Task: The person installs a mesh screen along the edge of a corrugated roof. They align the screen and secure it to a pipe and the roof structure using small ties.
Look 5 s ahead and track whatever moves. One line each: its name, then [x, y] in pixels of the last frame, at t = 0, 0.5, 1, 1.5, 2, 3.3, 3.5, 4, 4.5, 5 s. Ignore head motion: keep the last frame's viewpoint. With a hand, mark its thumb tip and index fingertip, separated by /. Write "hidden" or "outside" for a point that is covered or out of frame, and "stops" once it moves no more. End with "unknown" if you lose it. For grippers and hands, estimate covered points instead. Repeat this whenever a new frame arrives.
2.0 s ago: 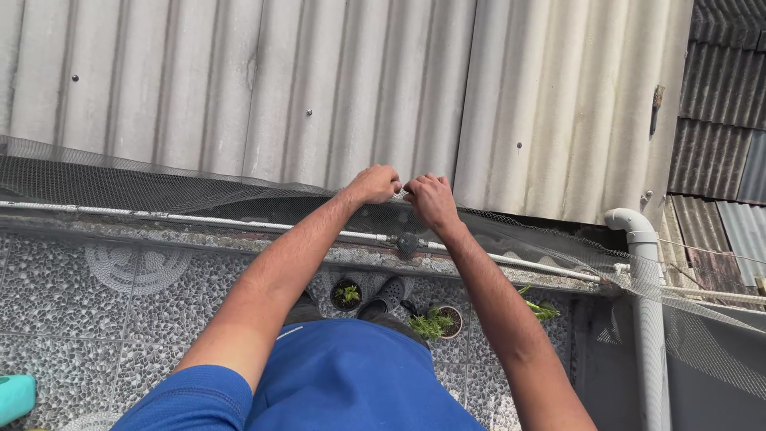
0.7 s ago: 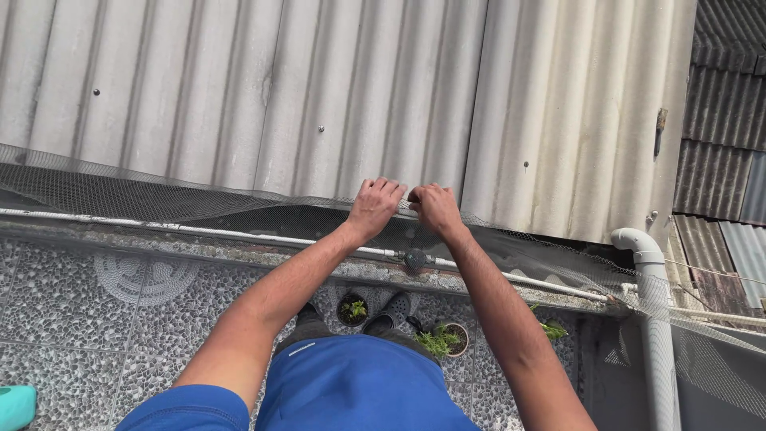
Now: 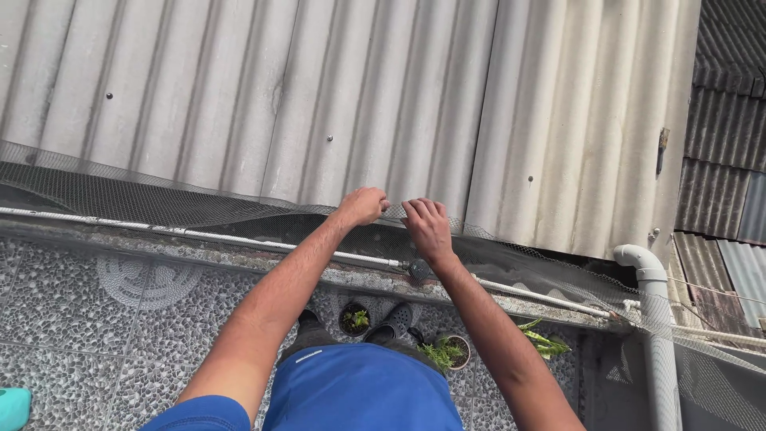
gray mesh screen: [390, 235] [398, 235] [397, 234] [391, 231] [373, 232] [437, 242] [437, 245] [443, 246] [442, 246] [437, 243]
left hand: [388, 202]/[382, 211] [397, 211]/[394, 206] [400, 210]/[392, 208] [375, 201]/[367, 197] [367, 201]/[362, 209] [441, 228]/[441, 222] [443, 228]/[441, 223] [448, 228]/[448, 225] [446, 223]/[440, 225] [439, 225]/[437, 219]
right hand: [403, 221]/[403, 203] [404, 216]/[407, 209] [404, 212]/[408, 208] [408, 209]/[411, 206] [377, 216]/[377, 205] [451, 229]/[455, 224] [451, 228]/[454, 224] [451, 232]/[456, 230] [452, 226]/[456, 228] [447, 228]/[450, 223]

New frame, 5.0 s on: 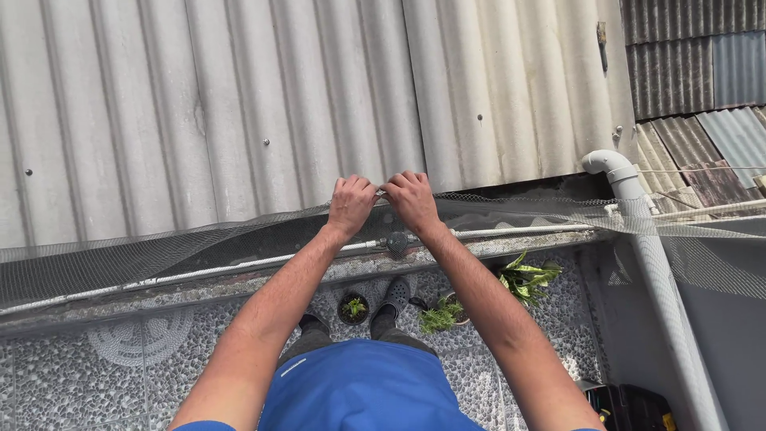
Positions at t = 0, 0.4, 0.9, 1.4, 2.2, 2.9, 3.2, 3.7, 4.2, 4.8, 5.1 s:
gray mesh screen: [381, 215] [382, 214] [394, 217] [417, 212] [447, 217] [374, 215] [342, 219] [300, 227] [290, 230] stops
left hand: [379, 197]/[375, 191] [380, 192]/[374, 190] [394, 193]/[388, 189] [414, 199]/[414, 186] [446, 204]/[440, 194] [310, 211]/[303, 204] [313, 214]/[309, 206] [280, 207]/[274, 193] [279, 198]/[280, 195] [288, 200]/[285, 202] [277, 206]/[274, 202]
right hand: [384, 198]/[385, 192] [382, 192]/[387, 189] [397, 194]/[404, 190] [448, 201]/[452, 196] [477, 197]/[482, 200] [409, 221]/[395, 217] [364, 204]/[362, 193] [306, 203]/[299, 190] [292, 203]/[290, 194] [297, 200]/[303, 200] [299, 206]/[296, 200]

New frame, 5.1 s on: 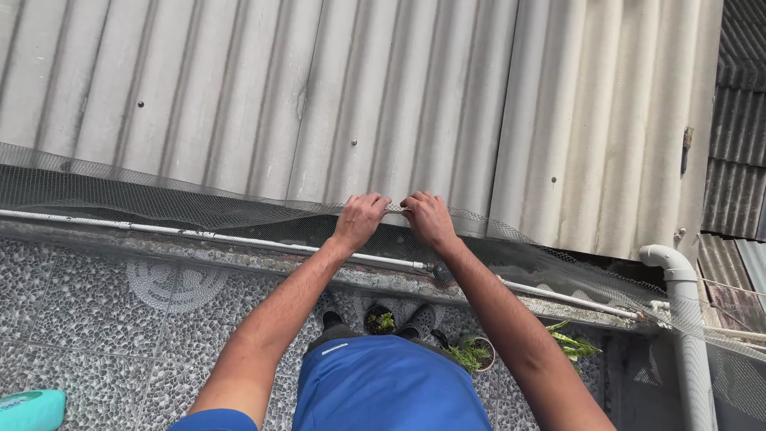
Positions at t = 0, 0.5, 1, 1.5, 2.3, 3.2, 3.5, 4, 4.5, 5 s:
gray mesh screen: [395, 233] [383, 232] [379, 235] [379, 233] [384, 236] [378, 231] [364, 228] [365, 230] [367, 232] [347, 226]
left hand: [391, 209]/[387, 205] [388, 206]/[386, 206] [381, 203]/[386, 210] [371, 198]/[367, 205] [377, 206]/[373, 210] [360, 200]/[354, 199] [358, 197]/[355, 203] [356, 206]/[353, 199] [361, 202]/[358, 206] [335, 199]/[329, 203]
right hand: [404, 215]/[404, 209] [391, 212]/[391, 203] [386, 216]/[387, 211] [392, 210]/[392, 203] [386, 215]/[388, 207] [389, 212]/[387, 193] [367, 215]/[363, 200] [367, 210]/[369, 201] [368, 208]/[370, 207] [356, 213]/[351, 197]

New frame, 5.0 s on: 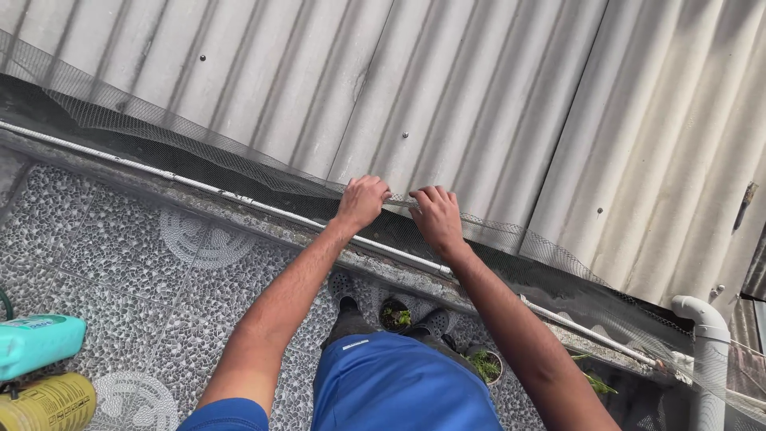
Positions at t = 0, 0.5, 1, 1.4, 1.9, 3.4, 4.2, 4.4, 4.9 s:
gray mesh screen: [400, 223] [394, 225] [392, 227] [374, 219] [375, 224] [363, 219] [370, 219] [371, 218] [377, 221]
left hand: [393, 193]/[385, 196] [395, 201]/[388, 203] [386, 206]/[387, 189] [366, 183]/[364, 186] [373, 199]/[368, 204] [358, 187]/[357, 186] [366, 198]/[361, 192] [365, 196]/[362, 188] [368, 194]/[368, 196]
right hand: [412, 212]/[411, 195] [399, 210]/[402, 200] [400, 206]/[403, 200] [380, 210]/[379, 194] [380, 210]/[380, 200] [368, 207]/[366, 192] [375, 198]/[377, 188] [376, 195]/[380, 183] [377, 196]/[378, 194]

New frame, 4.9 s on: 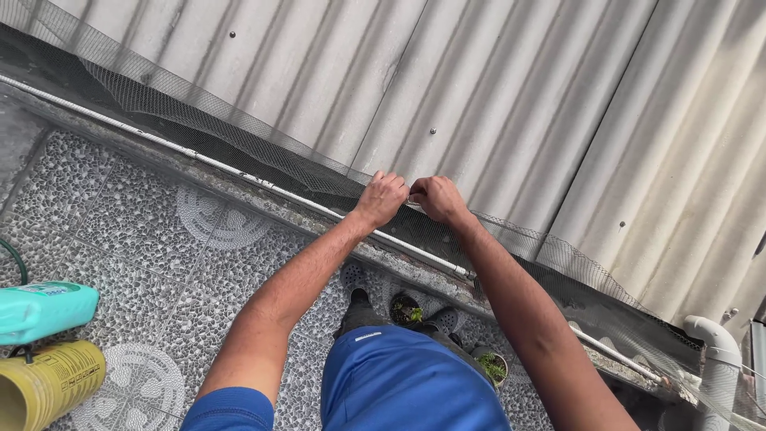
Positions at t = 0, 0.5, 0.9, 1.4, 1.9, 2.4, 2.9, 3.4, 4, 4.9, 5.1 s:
gray mesh screen: [409, 223] [408, 220] [407, 222] [411, 215] [415, 214] [399, 207] [378, 202] [372, 215] [438, 224] [511, 253] [514, 254]
left hand: [402, 194]/[401, 196] [401, 191]/[400, 188] [398, 194]/[398, 186] [403, 189]/[404, 178] [418, 191]/[417, 189] [376, 193]/[372, 175] [369, 177]/[373, 175] [369, 189]/[376, 191] [368, 194]/[369, 185] [363, 191]/[366, 177] [361, 192]/[364, 176]
right hand: [411, 197]/[412, 195] [415, 193]/[417, 189] [410, 196]/[414, 193] [429, 195]/[431, 182] [429, 192]/[432, 189] [426, 197]/[428, 190] [383, 199]/[381, 183] [379, 203]/[383, 202] [377, 186]/[382, 190] [440, 208]/[462, 211] [447, 210]/[467, 202]

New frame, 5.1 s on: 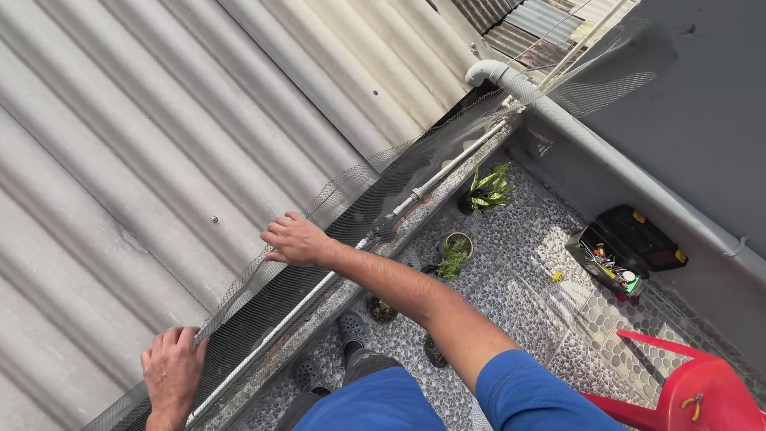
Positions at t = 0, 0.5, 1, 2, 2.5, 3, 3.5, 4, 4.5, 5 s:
gray mesh screen: [335, 213] [334, 206] [320, 206] [320, 206] [320, 206] [459, 138] [458, 143] [473, 133] [471, 131] [491, 118]
left hand: [210, 340]/[196, 330] [213, 346]/[193, 330] [268, 342]/[268, 339] [503, 247]/[496, 243] [513, 106]/[507, 97] [496, 108]/[496, 100] [496, 111]/[496, 108] [500, 105]/[500, 102] [496, 112]/[496, 101] [550, 139]/[542, 147]
right hand: [264, 263]/[267, 238] [269, 255]/[262, 235] [362, 321]/[362, 313] [557, 251]/[552, 248] [557, 136]/[553, 132] [510, 98]/[509, 89] [504, 103]/[504, 101] [506, 98]/[504, 89] [507, 88]/[503, 90] [568, 117]/[569, 128]

